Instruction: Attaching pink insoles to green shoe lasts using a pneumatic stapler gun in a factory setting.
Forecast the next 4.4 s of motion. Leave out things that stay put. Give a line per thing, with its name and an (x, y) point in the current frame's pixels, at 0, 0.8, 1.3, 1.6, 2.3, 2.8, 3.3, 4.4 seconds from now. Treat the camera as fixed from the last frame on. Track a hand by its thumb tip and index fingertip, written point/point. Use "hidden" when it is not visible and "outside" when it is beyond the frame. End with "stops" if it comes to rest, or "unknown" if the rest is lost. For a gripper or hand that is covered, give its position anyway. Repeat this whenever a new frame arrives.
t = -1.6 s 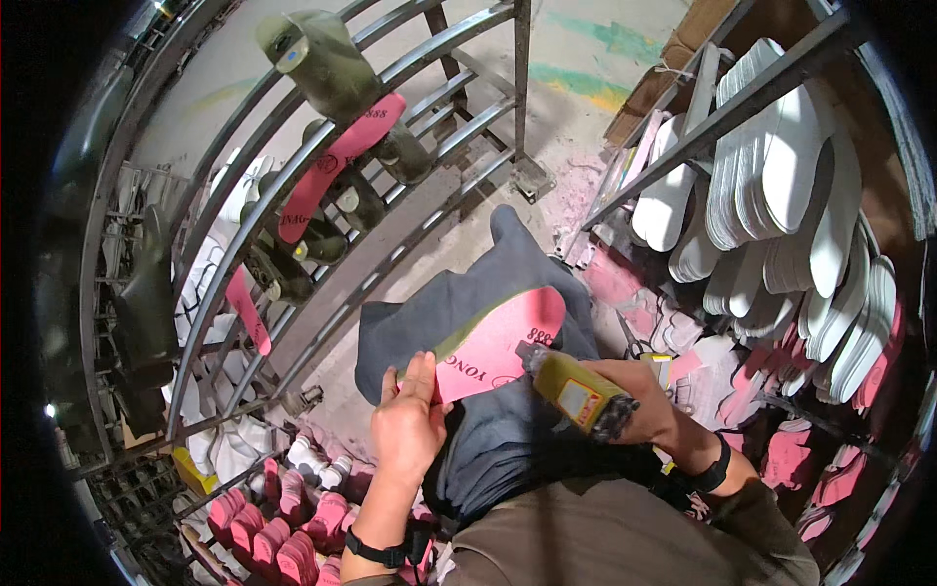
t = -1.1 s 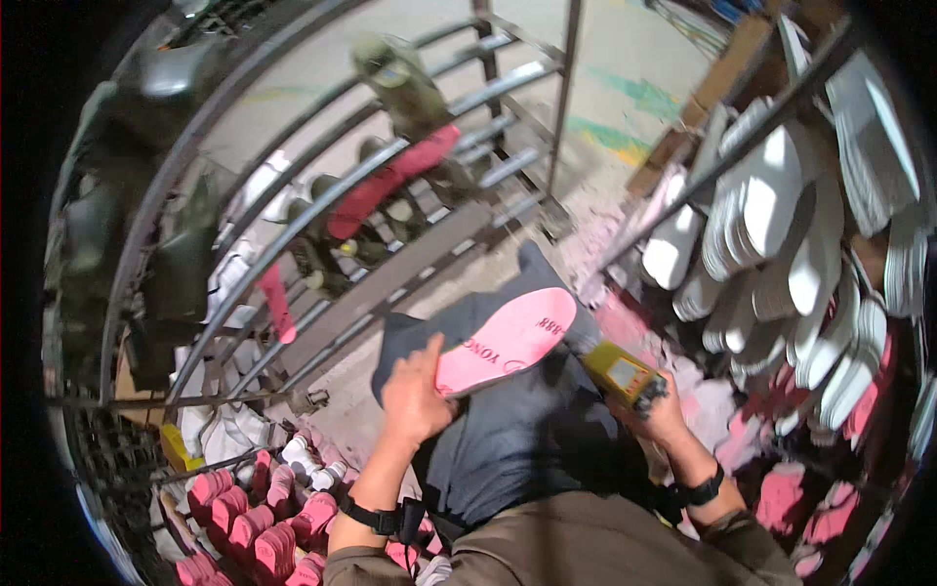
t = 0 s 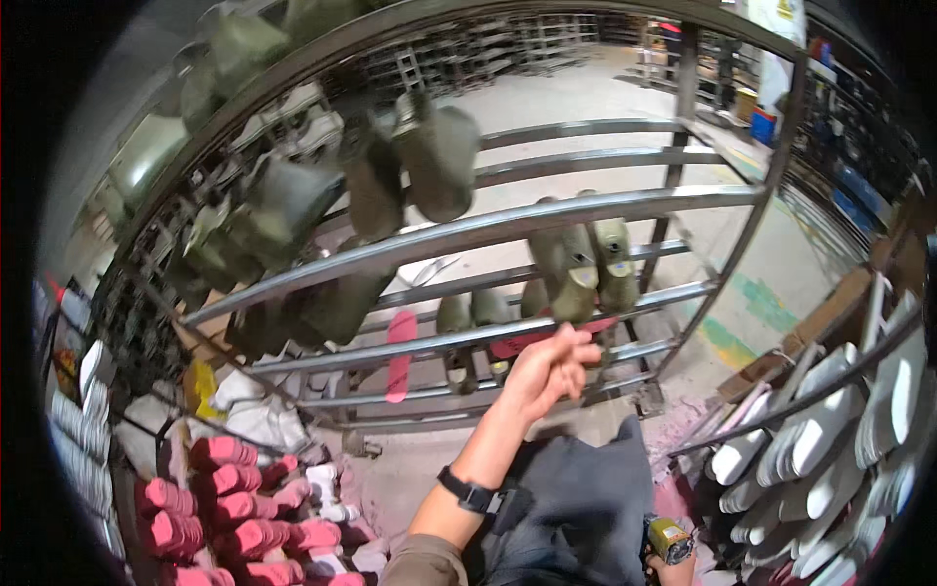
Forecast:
yellow pneumatic stapler gun: (668, 539) (657, 533) (669, 516) (664, 485) (656, 473) (655, 477) (668, 480) (674, 497)
green shoe last: (346, 303) (370, 297) (483, 485) (568, 508) (566, 486) (561, 491) (599, 467) (572, 489)
pink insole: (527, 338) (527, 338) (527, 338) (527, 338) (556, 332) (542, 359) (585, 494) (583, 494)
left hand: (558, 328)/(581, 334) (376, 323)/(358, 309) (410, 490)/(434, 475) (496, 494)/(508, 493) (518, 361)/(505, 335) (495, 402)/(482, 371) (509, 513)/(529, 472) (505, 512)/(522, 471)
right hand: (648, 560)/(664, 534) (641, 551)/(658, 535) (646, 532)/(658, 517) (644, 498)/(659, 486) (632, 487)/(646, 478) (630, 492)/(643, 481) (645, 494)/(652, 489) (650, 514)/(662, 493)

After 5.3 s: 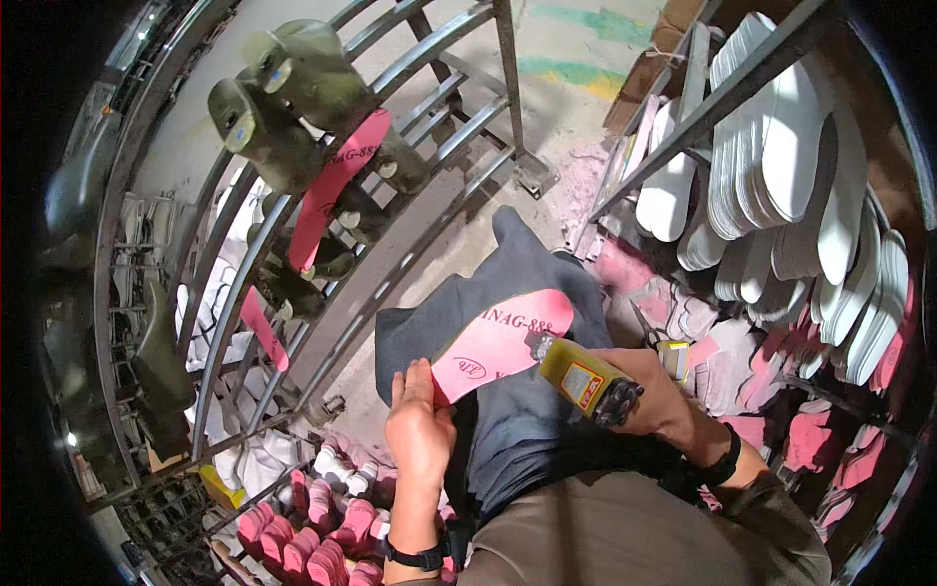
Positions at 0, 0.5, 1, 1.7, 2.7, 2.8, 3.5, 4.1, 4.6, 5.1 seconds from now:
yellow pneumatic stapler gun: (584, 381) (577, 391) (629, 332) (661, 324) (629, 299) (629, 299) (617, 263) (596, 256) stops
green shoe last: (490, 334) (469, 337) (421, 376) (216, 206) stops
green shoe last: (161, 366) (161, 366) (161, 366) (161, 366) (183, 389) (189, 406) (512, 357) (508, 345) (510, 347) (478, 333)
pink insole: (498, 344) (497, 352) (366, 348) hidden hidden hidden hidden hidden hidden hidden
pink insole: (263, 328) (263, 328) (263, 328) (263, 328) (263, 328) (263, 328) (263, 328) (261, 308) (268, 328) (515, 344)
left hand: (439, 408)/(422, 364) (440, 410)/(421, 367) (442, 442)/(436, 390) (224, 249)/(258, 212) (205, 403)/(195, 401) (212, 423)/(203, 418) (433, 366)/(439, 348) (298, 334)/(285, 343) (312, 371)/(292, 369) (447, 405)/(439, 365)
right hand: (588, 417)/(574, 362) (583, 426)/(569, 380) (622, 370)/(621, 344) (651, 356)/(657, 320) (619, 339)/(648, 301) (619, 339)/(641, 303) (601, 291)/(616, 269) (578, 283)/(594, 263) (579, 288)/(600, 267) (577, 290)/(588, 271)

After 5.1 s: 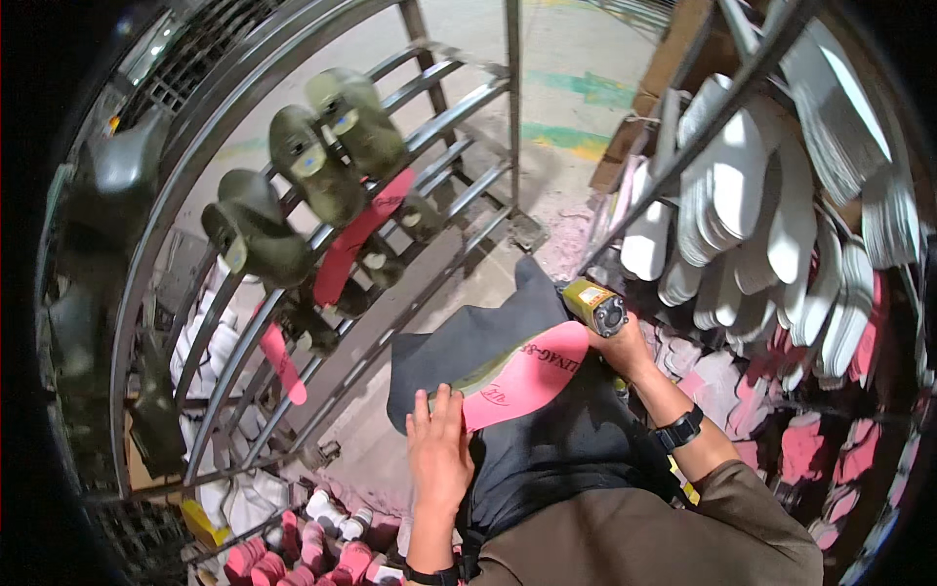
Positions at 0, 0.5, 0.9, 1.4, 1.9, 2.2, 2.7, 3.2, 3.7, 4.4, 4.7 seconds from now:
yellow pneumatic stapler gun: (593, 305) (601, 325) (602, 326) (644, 347) (602, 410) (617, 408) (643, 370) (630, 362) (640, 362) (637, 349) (639, 347)
green shoe last: (490, 368) (508, 360) (512, 357) (500, 363) (505, 358) (506, 357) (517, 373) (277, 383) (220, 289) (224, 298) (224, 298)
pink insole: (524, 377) (533, 377) (536, 373) (526, 376) (530, 375) (531, 373) (516, 358) (252, 414) hidden hidden hidden
left hand: (460, 436)/(455, 397) (466, 436)/(459, 392) (464, 435)/(453, 388) (456, 434)/(449, 383) (458, 434)/(457, 380) (463, 434)/(458, 381) (476, 424)/(459, 380) (314, 436)/(324, 389) (222, 314)/(248, 283) (181, 425)/(175, 444) (177, 414)/(168, 420)
right hand: (575, 330)/(583, 314) (584, 351)/(591, 342) (586, 350)/(591, 336) (625, 381)/(630, 348) (607, 443)/(594, 391) (614, 435)/(604, 392) (631, 402)/(641, 377) (626, 391)/(638, 364) (636, 391)/(642, 353) (629, 384)/(652, 348) (631, 381)/(655, 345)

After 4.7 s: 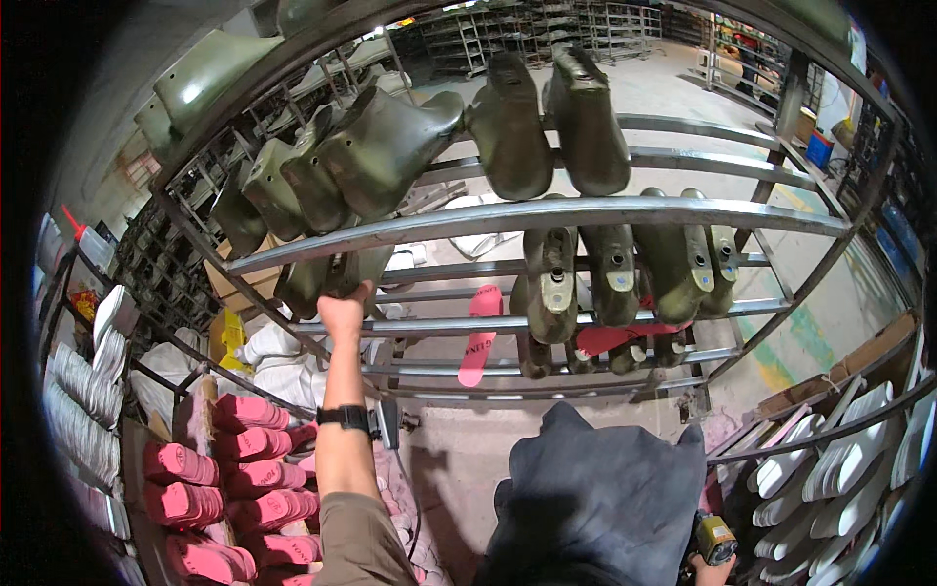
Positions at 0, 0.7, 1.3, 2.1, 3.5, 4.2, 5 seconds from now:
yellow pneumatic stapler gun: (713, 536) (719, 529) (721, 482) (717, 487) (697, 553) (681, 548) (709, 535)
green shoe last: (353, 272) (577, 498) (640, 480) (656, 500) (655, 494) (658, 472) (485, 340)
pink insole: (630, 335) (630, 335) (625, 328) (654, 486) (654, 494) (656, 496) hidden
left hand: (363, 283)/(346, 276) (515, 491)/(532, 481) (600, 372)/(598, 351) (596, 497)/(622, 459) (590, 491)/(623, 463) (582, 506)/(620, 470) (458, 397)/(487, 371)
right hand: (691, 555)/(721, 543) (698, 536)/(710, 532) (702, 490)/(715, 479) (698, 497)/(708, 490) (689, 574)/(704, 538) (668, 568)/(687, 535) (689, 557)/(720, 546)

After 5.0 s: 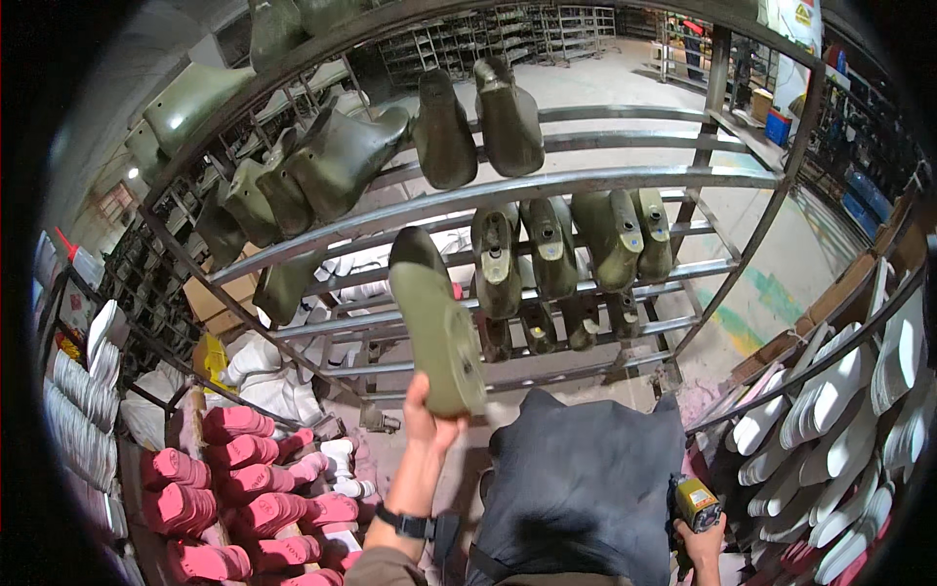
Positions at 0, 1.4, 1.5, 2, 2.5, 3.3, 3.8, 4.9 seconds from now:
yellow pneumatic stapler gun: (694, 501) (704, 493) (700, 492) (702, 500) (705, 491) (700, 449) (695, 447) (699, 468)
green shoe last: (436, 325) (433, 270) stops
green shoe last: (286, 287) (286, 287) (273, 296) (296, 297) (468, 464) (608, 472) (602, 466) (631, 447)
pink insole: (440, 344) (440, 344) (440, 344) (440, 344) (440, 344) (443, 333) (470, 406) (650, 467)
left hand: (416, 379)/(444, 356) (285, 322)/(278, 319) (273, 309)/(258, 308) (306, 322)/(291, 315) (419, 490)/(434, 467) (444, 357)/(427, 354) (462, 465)/(446, 432) (560, 480)/(589, 449)
right hand: (677, 525)/(708, 511) (686, 514)/(706, 496) (684, 513)/(706, 496) (686, 524)/(714, 507) (688, 506)/(699, 496) (679, 459)/(693, 452) (673, 456)/(689, 449) (679, 477)/(689, 466)

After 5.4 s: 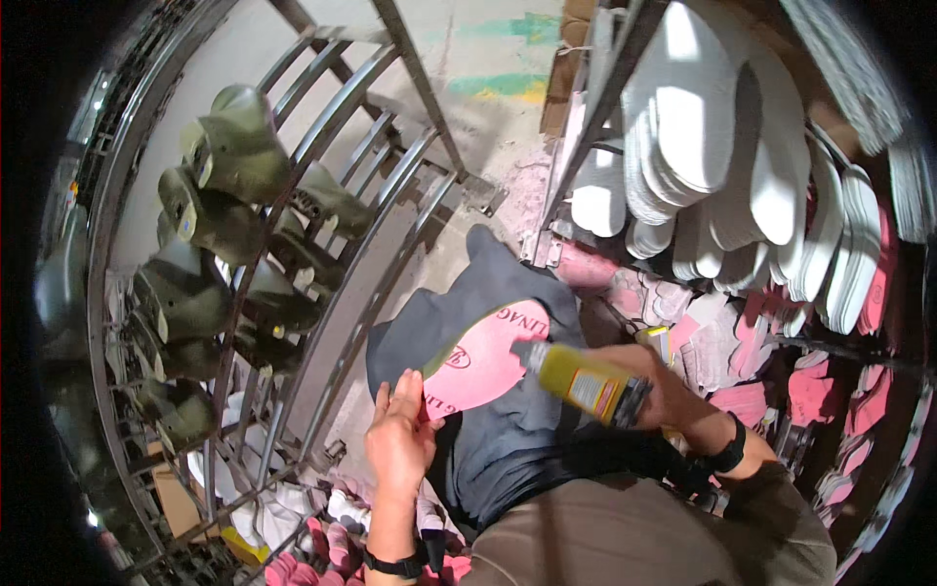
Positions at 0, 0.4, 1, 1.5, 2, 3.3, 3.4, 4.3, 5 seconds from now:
yellow pneumatic stapler gun: (586, 382) (555, 404) (613, 353) (606, 314) (610, 320) (610, 321) (611, 320) (622, 272) (575, 232)
green shoe last: (447, 352) (447, 349) (471, 374) (300, 499) (178, 434) (162, 461) stops
green shoe last: (62, 298) (62, 298) (62, 298) (62, 298) (62, 298) (57, 299) (59, 282) (496, 370) (503, 309)
left hand: (433, 422)/(417, 374) (436, 424)/(422, 377) (435, 421)/(405, 370) (367, 543)/(341, 496) (181, 456)/(191, 428) unknown
right hand: (588, 418)/(577, 365) (565, 435)/(546, 383) (601, 391)/(602, 356) (598, 357)/(622, 306) (603, 359)/(628, 307) (605, 357)/(618, 312) (606, 356)/(617, 314) (606, 290)/(612, 266) (563, 257)/(563, 230)

